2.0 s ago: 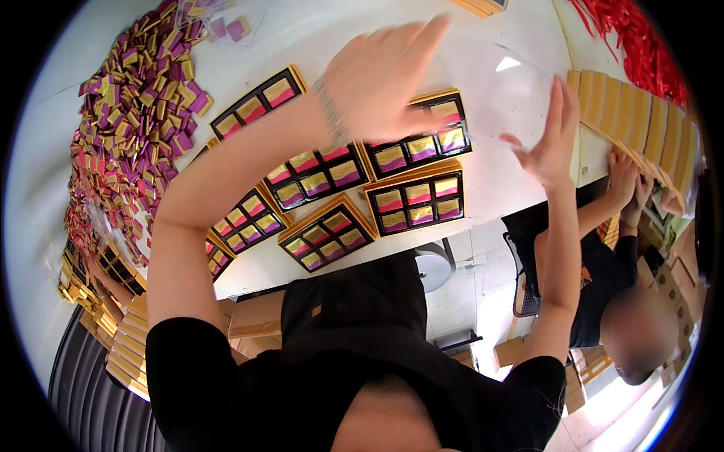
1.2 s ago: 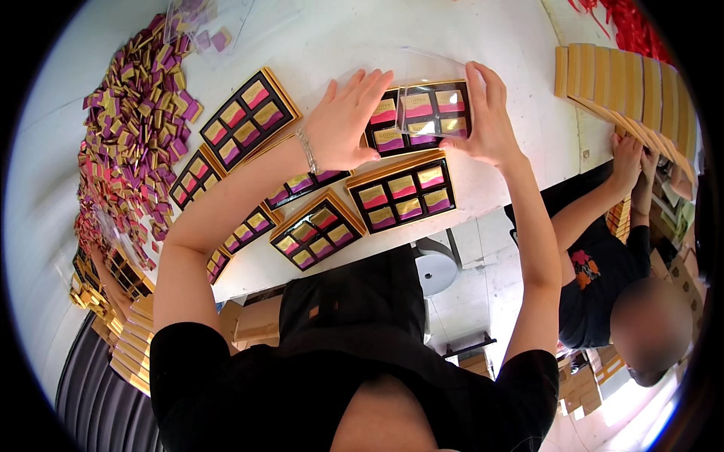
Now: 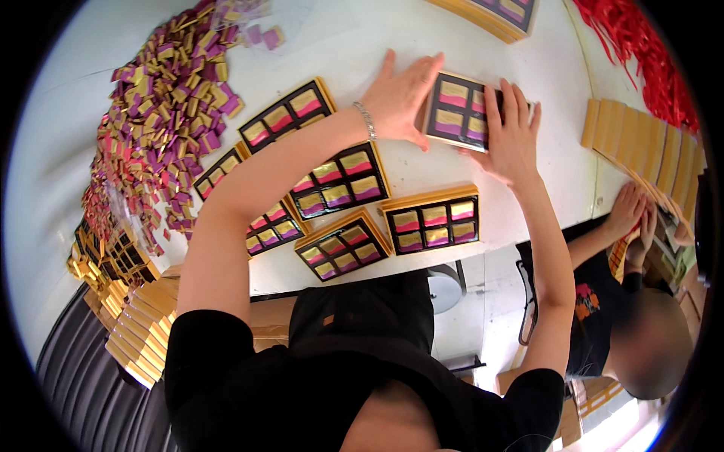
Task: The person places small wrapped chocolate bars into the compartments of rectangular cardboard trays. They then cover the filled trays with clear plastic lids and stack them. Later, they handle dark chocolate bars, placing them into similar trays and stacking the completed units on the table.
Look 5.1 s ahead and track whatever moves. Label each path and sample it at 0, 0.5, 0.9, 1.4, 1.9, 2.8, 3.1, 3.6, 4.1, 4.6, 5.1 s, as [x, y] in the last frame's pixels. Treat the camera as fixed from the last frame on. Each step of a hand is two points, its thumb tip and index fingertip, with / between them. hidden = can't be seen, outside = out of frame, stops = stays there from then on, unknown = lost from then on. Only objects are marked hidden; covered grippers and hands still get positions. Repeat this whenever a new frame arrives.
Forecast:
gold tray of six chocolates: [469, 114] [516, 86] [518, 105] stops
gold tray of six chocolates: [432, 220] [432, 220] [432, 220] [472, 172] [470, 169] [470, 169] [470, 169] [469, 168] [471, 164] [475, 158] [511, 120]
clear plastic lid: [469, 114] [516, 85] [518, 105] stops
clear plastic lid: hidden hidden [523, 235] [540, 188] [557, 215] [552, 219] [540, 209] [476, 170] [472, 166] [475, 159] [511, 120]
purple and gold wrapped chocolate: [464, 232] [464, 232] [464, 232] hidden hidden [491, 200] [491, 200] hidden hidden hidden hidden
left hand: [425, 145]/[445, 58] [303, 3]/outside [427, 276]/[465, 224] [431, 179]/[494, 159] [468, 237]/[483, 229] [479, 215]/[498, 198] [464, 217]/[493, 198] [442, 136]/[446, 128] [446, 145]/[441, 116] [436, 117]/[433, 96] [271, 166]/[252, 110]
right hand: [466, 145]/[489, 86] [499, 109]/[549, 75] [550, 238]/[562, 206] [509, 189]/[557, 186] [522, 212]/[568, 216] [512, 223]/[564, 222] [500, 220]/[553, 211] [460, 203]/[460, 159] [458, 195]/[469, 152] [457, 177]/[484, 131] [395, 73]/[381, 23]

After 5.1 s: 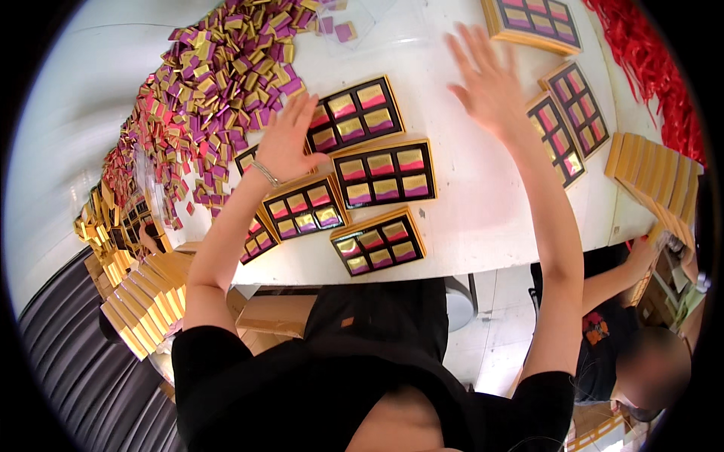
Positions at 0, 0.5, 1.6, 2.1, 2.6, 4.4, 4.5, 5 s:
gold tray of six chocolates: [351, 115] [358, 116] [400, 85] [410, 89] [474, 99] [512, 90] stops
gold tray of six chocolates: [385, 173] [385, 173] [385, 173] [385, 173] [385, 173] [418, 148] [416, 147] [446, 147]
clear plastic lid: hidden [381, 2] [397, 81] [408, 88] [473, 98] [512, 90] stops
clear plastic lid: hidden hidden hidden hidden hidden [417, 147] [416, 147] [446, 146]
left hand: [322, 154]/[314, 95] [321, 147]/[336, 85] [341, 69]/[343, 56] [364, 77]/[349, 55] [339, 30]/[321, 26] [376, 174]/[372, 99] [376, 172]/[372, 99] [393, 15]/outside
right hand: [452, 86]/[448, 38] outside [414, 121]/[414, 61] [405, 122]/[407, 64] [465, 130]/[479, 82] [437, 186]/[433, 124] [430, 183]/[430, 124] [427, 172]/[437, 127]

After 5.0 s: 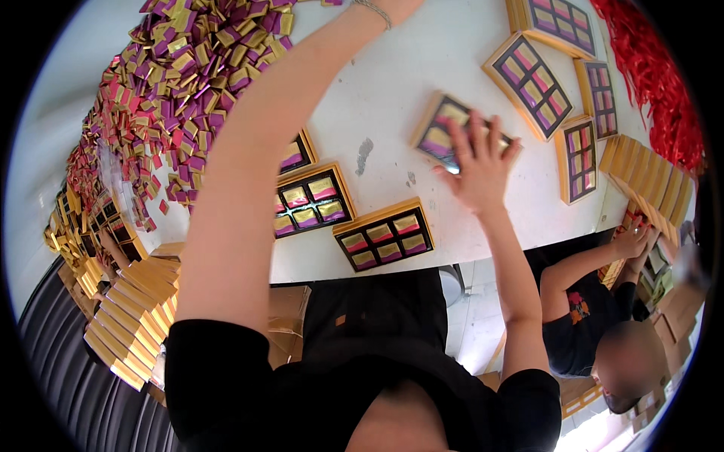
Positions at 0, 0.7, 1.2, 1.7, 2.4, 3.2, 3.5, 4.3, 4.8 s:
gold tray of six chocolates: [462, 138] [512, 170] [512, 170] [512, 170] [512, 170] [512, 170] [512, 170] hidden hidden
gold tray of six chocolates: [384, 236] [384, 236] [382, 234] [469, 212] [483, 223] [483, 223] [483, 223] hidden hidden
gold tray of six chocolates: [310, 202] [310, 202] [310, 202] [310, 202] [336, 212] [343, 223] [344, 209] [345, 214] [391, 165]
clear plastic lid: [462, 138] [512, 170] [512, 170] [512, 170] [512, 170] [512, 170] [512, 170] hidden hidden
clear plastic lid: hidden [409, 333] [378, 243] [467, 216] [483, 223] [483, 223] [483, 223] hidden hidden
clear plastic lid: hidden hidden hidden hidden [343, 210] [352, 233] [342, 212] [337, 223] [380, 174]
left hand: outside [371, 326]/[391, 306] [332, 241]/[326, 222] [341, 224]/[316, 210] [347, 235]/[315, 190] [305, 247]/[289, 226] [316, 223]/[299, 206] [319, 242]/[285, 233] [277, 325]/[270, 325]
right hand: [437, 162]/[453, 117] [462, 338]/[408, 257] [407, 258]/[376, 222] [454, 236]/[492, 200] [367, 229]/[342, 172] [392, 257]/[347, 232] [372, 232]/[325, 209] [372, 218]/[346, 196] [395, 203]/[369, 150]

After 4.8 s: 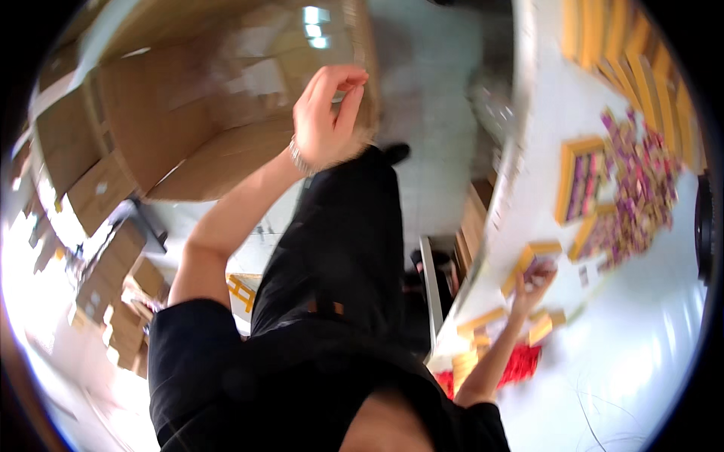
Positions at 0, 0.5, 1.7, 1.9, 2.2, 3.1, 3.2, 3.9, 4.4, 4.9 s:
gold tray of six chocolates: [532, 269] [516, 255] [512, 255] [511, 259] [512, 256] [527, 250] [531, 251] [532, 261] [557, 268] [551, 284]
clear plastic lid: [536, 271] [517, 256] [514, 256] [529, 278] [513, 259] [528, 252] [531, 254] [547, 262] [557, 268] [551, 284]
clear plastic lid: hidden hidden hidden hidden hidden hidden hidden [327, 72] hidden [619, 350]
clear plastic lid: hidden hidden hidden hidden hidden hidden hidden hidden [372, 117] [590, 303]
left hand: [354, 87]/[359, 72] [491, 251]/[555, 233] [487, 239]/[548, 230] [486, 237]/[546, 230] [486, 238]/[548, 230] [449, 199]/[467, 170] [318, 72]/[300, 60] [331, 103]/[334, 97] [350, 143]/[350, 125] [596, 306]/[592, 299]
right hand: [515, 275]/[548, 265] [495, 263]/[541, 250] [487, 265]/[536, 257] [498, 286]/[546, 279] [484, 273]/[526, 264] [522, 243]/[552, 237] [531, 244]/[557, 240] [540, 255]/[563, 252] [556, 258]/[583, 266] [542, 358]/[562, 323]

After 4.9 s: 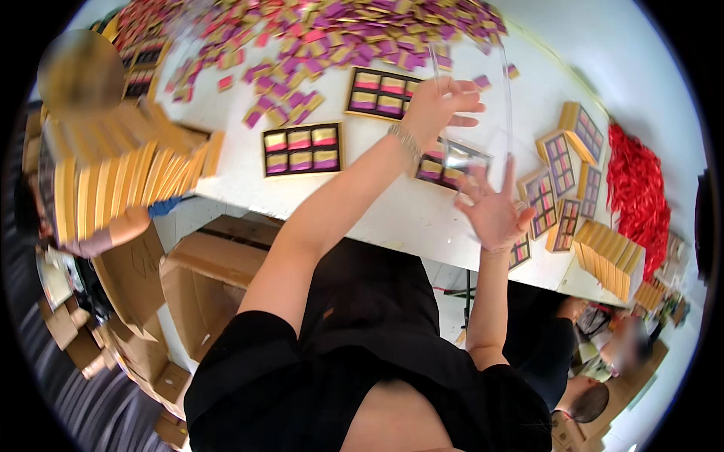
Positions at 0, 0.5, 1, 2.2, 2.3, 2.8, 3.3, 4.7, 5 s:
gold tray of six chocolates: [382, 95] [382, 95] [391, 87] [409, 66] [423, 75] [423, 75] [423, 75] hidden hidden
gold tray of six chocolates: [302, 149] [302, 149] [302, 149] [302, 149] [302, 149] [302, 149] [313, 149] [462, 115] [566, 158]
clear plastic lid: [469, 96] [496, 74] [379, 58] [411, 63] [423, 75] [423, 75] [423, 75] hidden hidden
clear plastic lid: [475, 107] [512, 113] [512, 113] [512, 113] [512, 113] [383, 139] [313, 149] [463, 115] [566, 158]
left hand: [477, 99]/[467, 106] [365, 61]/[362, 59] [353, 82]/[345, 79] [359, 88]/[348, 80] [363, 84]/[351, 77] [241, 167]/[242, 160] [263, 145]/[264, 141] [471, 115]/[458, 96] [578, 149]/[568, 130]
right hand: [539, 212]/[509, 156] [446, 146]/[471, 96] [377, 126]/[361, 84] [390, 115]/[401, 75] [474, 81]/[511, 75] [362, 160]/[356, 112] [307, 180]/[280, 149] [495, 125]/[497, 121] [585, 178]/[582, 179]

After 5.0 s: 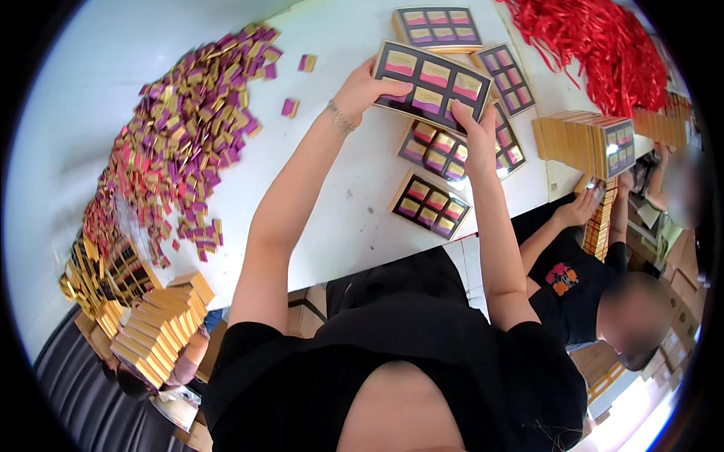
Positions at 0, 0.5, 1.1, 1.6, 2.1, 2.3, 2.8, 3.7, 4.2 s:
gold tray of six chocolates: [506, 80] [506, 80] [506, 80] [506, 80] [506, 78] [520, 33] hidden hidden hidden
gold tray of six chocolates: [506, 145] [506, 145] [506, 145] [506, 145] [506, 145] [506, 145] [506, 145] [463, 197] [448, 197]
gold tray of six chocolates: [430, 98] [440, 106] [462, 42] hidden hidden hidden hidden hidden hidden
gold tray of six chocolates: [436, 151] [436, 151] [436, 151] [436, 151] [436, 151] [436, 151] [436, 151] [445, 194] [440, 154]
gold tray of six chocolates: [431, 206] [431, 206] [431, 206] [431, 206] [431, 206] [431, 206] [431, 206] [428, 229] [437, 148]
gold tray of six chocolates: [432, 86] [435, 96] [453, 14] outside outside outside hidden hidden hidden
clear plastic lid: [506, 80] [506, 80] [506, 80] [506, 80] [506, 78] [525, 34] hidden hidden hidden
clear plastic lid: [506, 145] [506, 145] [506, 145] [506, 145] [506, 145] [506, 145] [506, 145] [463, 197] [448, 197]
clear plastic lid: [431, 206] [431, 206] [431, 206] [431, 206] [431, 206] [431, 206] [431, 206] [428, 229] hidden
clear plastic lid: [432, 86] [436, 95] [453, 14] outside outside outside hidden hidden hidden
stack of lidded chocolate trays: [437, 29] [437, 29] [437, 29] [450, 32] [443, 14] stops
left hand: [410, 85]/[399, 64] [431, 107]/[409, 79] [404, 52]/[410, 68] outside [426, 42]/[429, 46] outside [444, 9]/outside [404, 229]/[428, 191] [452, 212]/[431, 178]
right hand: [454, 101]/[466, 94] [478, 89]/[480, 77] outside [476, 6]/[460, 3] [491, 66]/[507, 37] [507, 23]/[533, 11] unknown

